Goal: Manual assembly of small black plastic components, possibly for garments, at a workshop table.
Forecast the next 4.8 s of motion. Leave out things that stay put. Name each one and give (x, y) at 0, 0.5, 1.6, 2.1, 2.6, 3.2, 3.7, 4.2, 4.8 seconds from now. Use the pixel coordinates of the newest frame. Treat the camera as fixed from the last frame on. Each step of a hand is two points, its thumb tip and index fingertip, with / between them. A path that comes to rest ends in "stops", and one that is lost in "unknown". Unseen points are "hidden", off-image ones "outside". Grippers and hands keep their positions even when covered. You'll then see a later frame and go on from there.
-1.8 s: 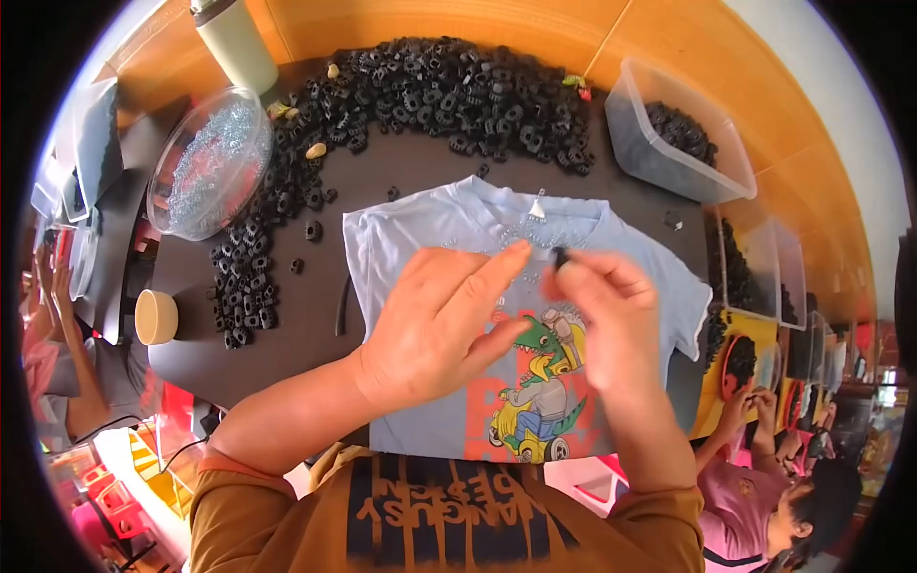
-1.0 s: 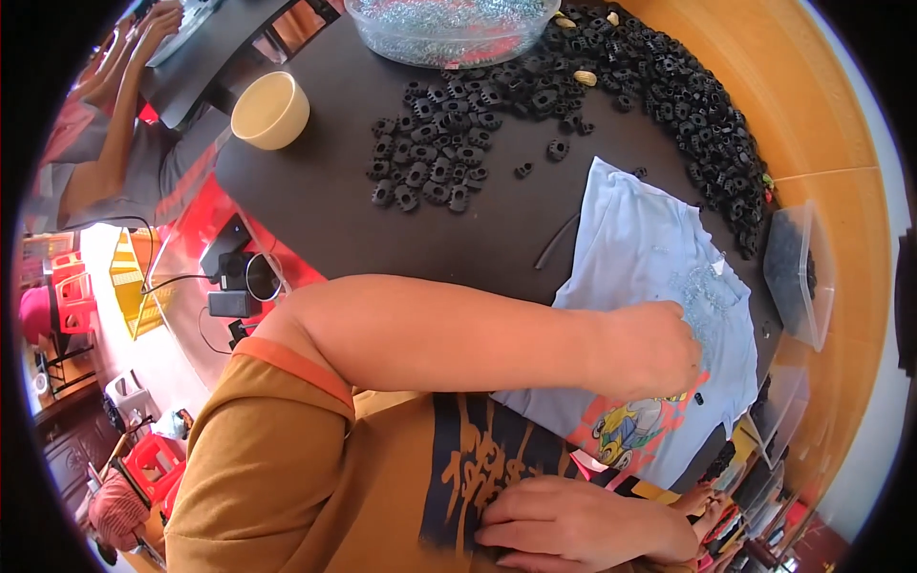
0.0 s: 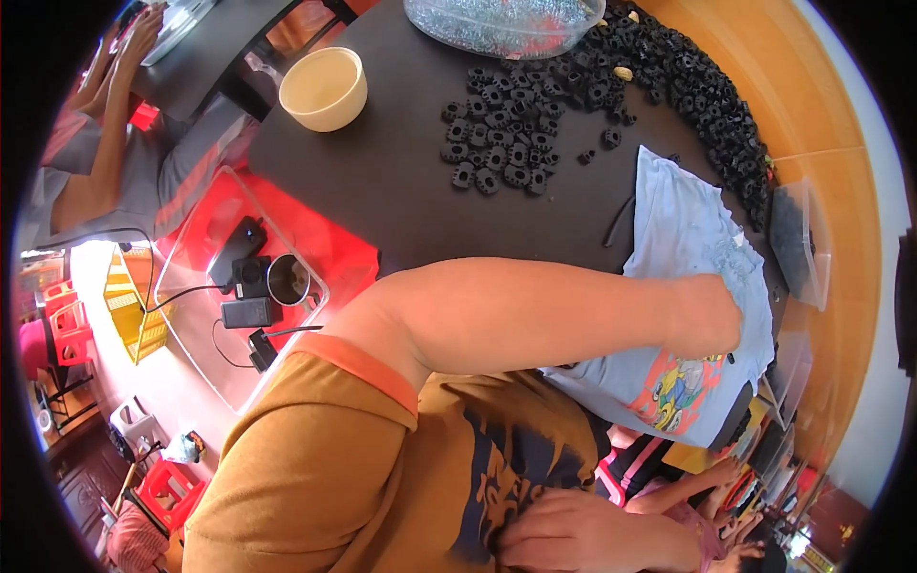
small metal spring: hidden hidden hidden hidden (743, 287) (752, 299) (757, 299) hidden hidden
left hand: (701, 340)/(704, 338) (711, 259)/(707, 251) (775, 285)/(770, 259) (686, 283)/(699, 274) (727, 283)/(742, 272) (726, 295)/(758, 286) (742, 286)/(752, 278) (737, 285)/(753, 286) (731, 301)/(734, 286)
right hand: (530, 571)/(516, 559) (631, 536)/(622, 526) (746, 301)/(748, 279) (752, 295)/(746, 277) (756, 300)/(751, 272) (764, 306)/(748, 295) (766, 307)/(750, 279) (737, 313)/(738, 289) (758, 296)/(754, 281)

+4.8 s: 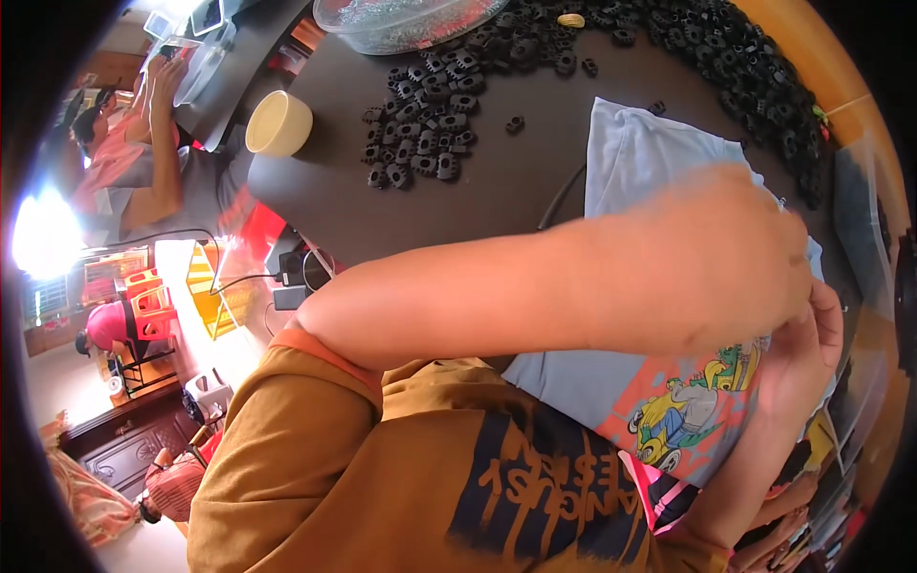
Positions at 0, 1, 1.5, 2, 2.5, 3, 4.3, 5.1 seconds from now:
black cord lock housing: hidden (768, 316) (739, 313) (742, 321) (751, 314) (750, 333) (758, 331) (763, 337)
black cord lock plunger: (514, 125) (769, 307) (738, 297) (739, 301) hidden hidden hidden hidden
left hand: (738, 306)/(745, 282) (755, 302)/(775, 287) (716, 297)/(747, 292) (725, 305)/(737, 288) (722, 313)/(759, 293) (717, 324)/(772, 303) (757, 315)/(766, 305) (755, 319)/(757, 304)
right hand: (799, 303)/(797, 280) (767, 339)/(771, 299) (732, 340)/(747, 306) (734, 347)/(749, 317) (740, 339)/(754, 308) (746, 345)/(753, 315) (772, 341)/(752, 313) (778, 357)/(767, 321)

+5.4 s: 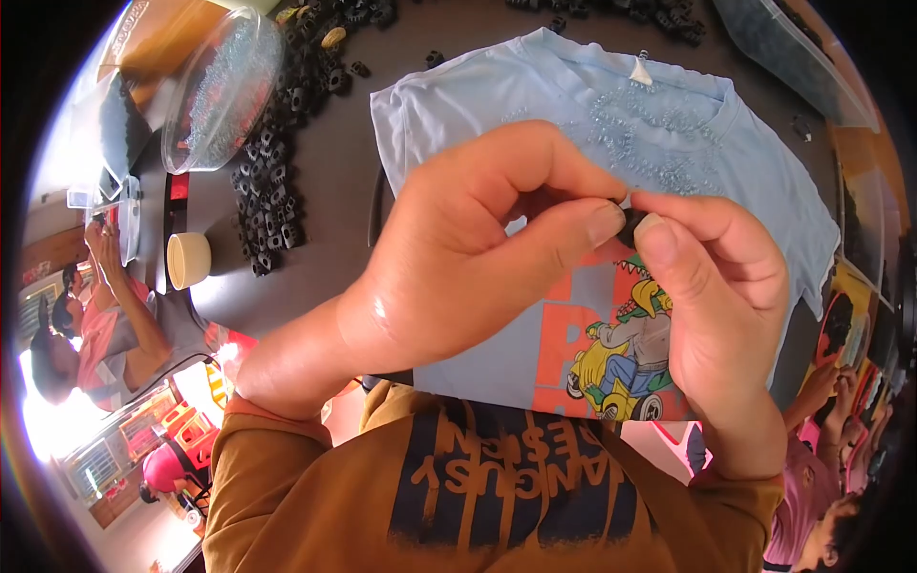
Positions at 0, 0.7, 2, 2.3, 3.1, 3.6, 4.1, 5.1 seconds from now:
black cord lock housing: (632, 226) (633, 229) (628, 220) (631, 236) (633, 202) hidden hidden hidden
left hand: (594, 225)/(614, 201) (614, 249)/(653, 176) (574, 212)/(608, 189) (581, 242)/(616, 191) (594, 248)/(628, 163) (607, 310)/(646, 284) (589, 304)/(626, 280) (578, 169)/(583, 150)
right hand: (649, 244)/(628, 210) (687, 223)/(636, 198) (618, 261)/(615, 232) (628, 267)/(622, 238) (648, 215)/(635, 202) unknown

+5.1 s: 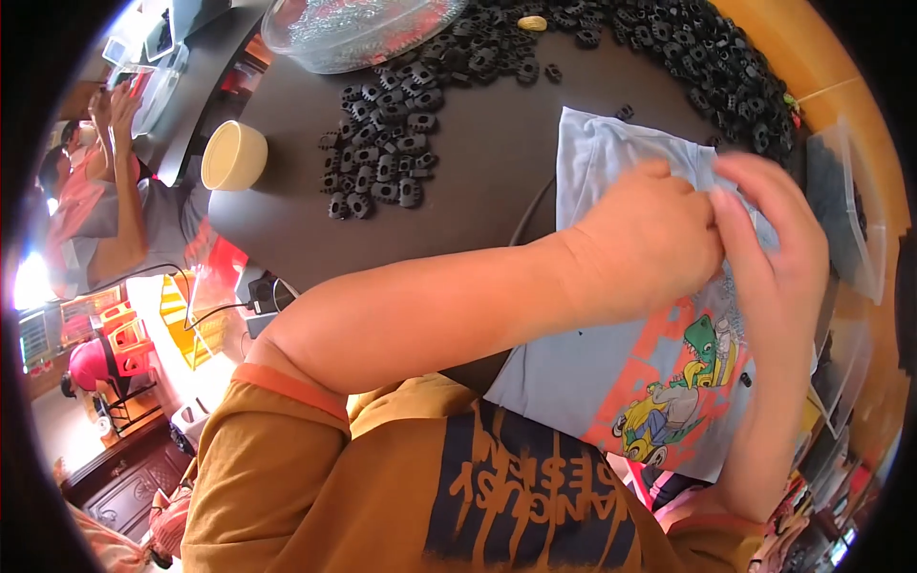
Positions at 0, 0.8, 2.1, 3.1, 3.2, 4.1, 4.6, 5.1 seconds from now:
black cord lock housing: (527, 72) (540, 80) (740, 306) (751, 304) (751, 305) (731, 312) (730, 312) (737, 304)
black cord lock plunger: (553, 73) (553, 73) (553, 73) hidden hidden (722, 294) (726, 291) (730, 288)
left hand: (688, 262)/(697, 249) (684, 321)/(703, 310) (706, 290)/(741, 279) (561, 80)/(552, 68) (573, 79)/(565, 68) (705, 303)/(719, 281) (688, 284)/(716, 284) (700, 286)/(715, 275)
right hand: (723, 201)/(726, 169) (566, 89)/(563, 76) (724, 335)/(739, 301) (730, 323)/(745, 291) (730, 323)/(745, 291) (715, 339)/(723, 307) (706, 328)/(723, 306) (717, 322)/(727, 296)

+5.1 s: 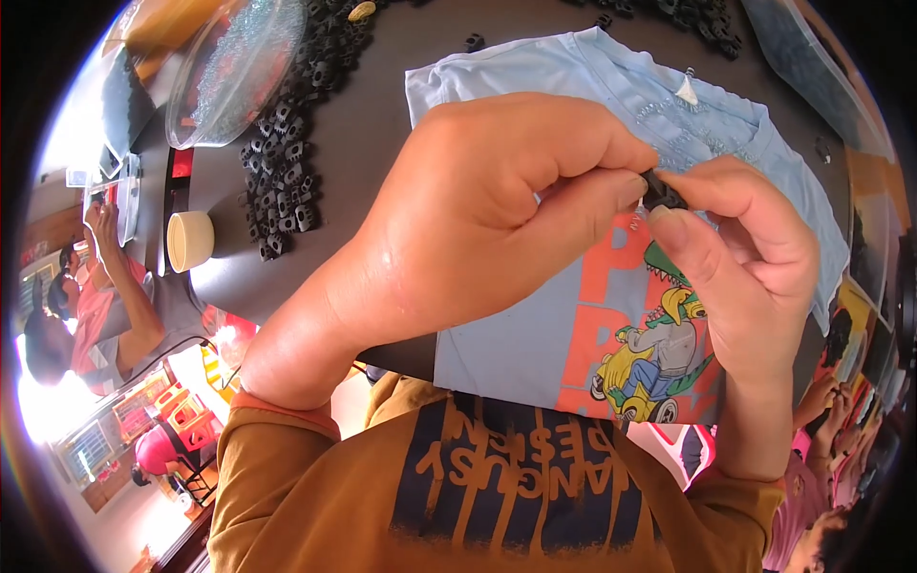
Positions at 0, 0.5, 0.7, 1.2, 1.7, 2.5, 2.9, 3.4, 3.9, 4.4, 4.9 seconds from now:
black cord lock housing: (663, 196) (665, 194) (659, 199) (737, 147) hidden hidden hidden hidden hidden hidden hidden
black cord lock housing: hidden hidden hidden outside outside (424, 3) outside (711, 185) (729, 173) (703, 189) (678, 208)
black cord lock plunger: (474, 42) (474, 42) (474, 42) (474, 42) (474, 42) (474, 42) (474, 42) (500, 58) (531, 81) (568, 113) (613, 174)
left hand: (607, 192)/(628, 170) (630, 225)/(672, 162) (626, 230)/(667, 152) (649, 216)/(676, 141) (635, 307)/(655, 264) (647, 328)/(647, 309) (629, 242)/(623, 224) (491, 38)/(491, 27) (439, 38)/(443, 21) (552, 72)/(566, 79) (608, 127)/(632, 143)
right hand: (664, 230)/(663, 192) (667, 227)/(663, 192) (678, 219)/(663, 192) (751, 168)/(746, 139) unknown

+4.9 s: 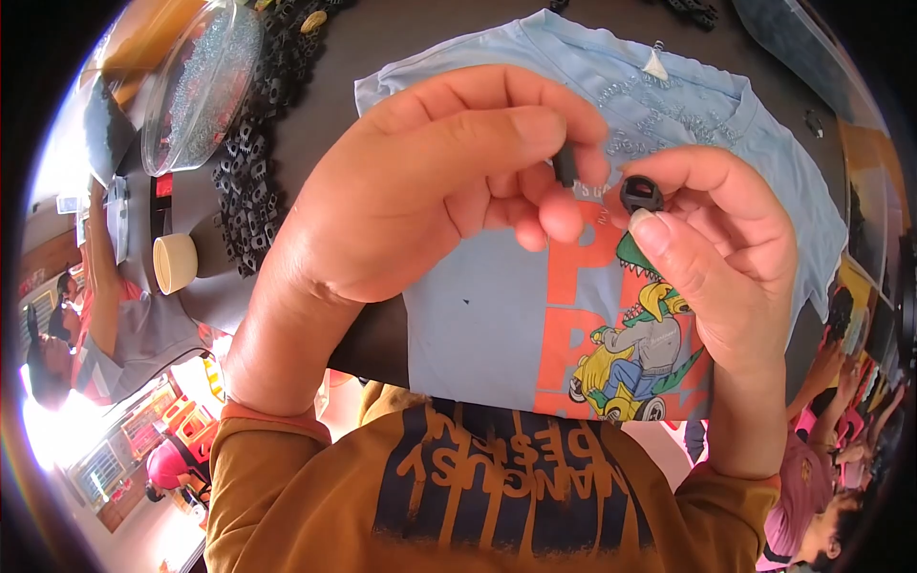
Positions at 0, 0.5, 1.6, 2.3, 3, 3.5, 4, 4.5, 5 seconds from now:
black cord lock housing: (640, 195) (638, 191) (624, 222) (642, 222) (634, 217) (640, 213) (629, 216) (613, 223) (633, 201)
black cord lock plunger: (565, 163) (554, 153) hidden (570, 169) (592, 166) (589, 144) (611, 192) (597, 208) hidden
left hand: (549, 113)/(586, 126) (532, 165)/(544, 146) (546, 217)/(565, 208) (567, 188)/(625, 111) (587, 189)/(626, 82) (575, 166)/(592, 126) (589, 204)/(617, 171) (554, 212)/(581, 183) (583, 241)/(637, 155)
right hand: (645, 231)/(635, 170) (647, 225)/(631, 169) (629, 250)/(614, 204) (649, 252)/(635, 177) (642, 252)/(624, 207) (643, 260)/(630, 205) (630, 262)/(625, 205) (618, 259)/(612, 213) (635, 233)/(629, 196)

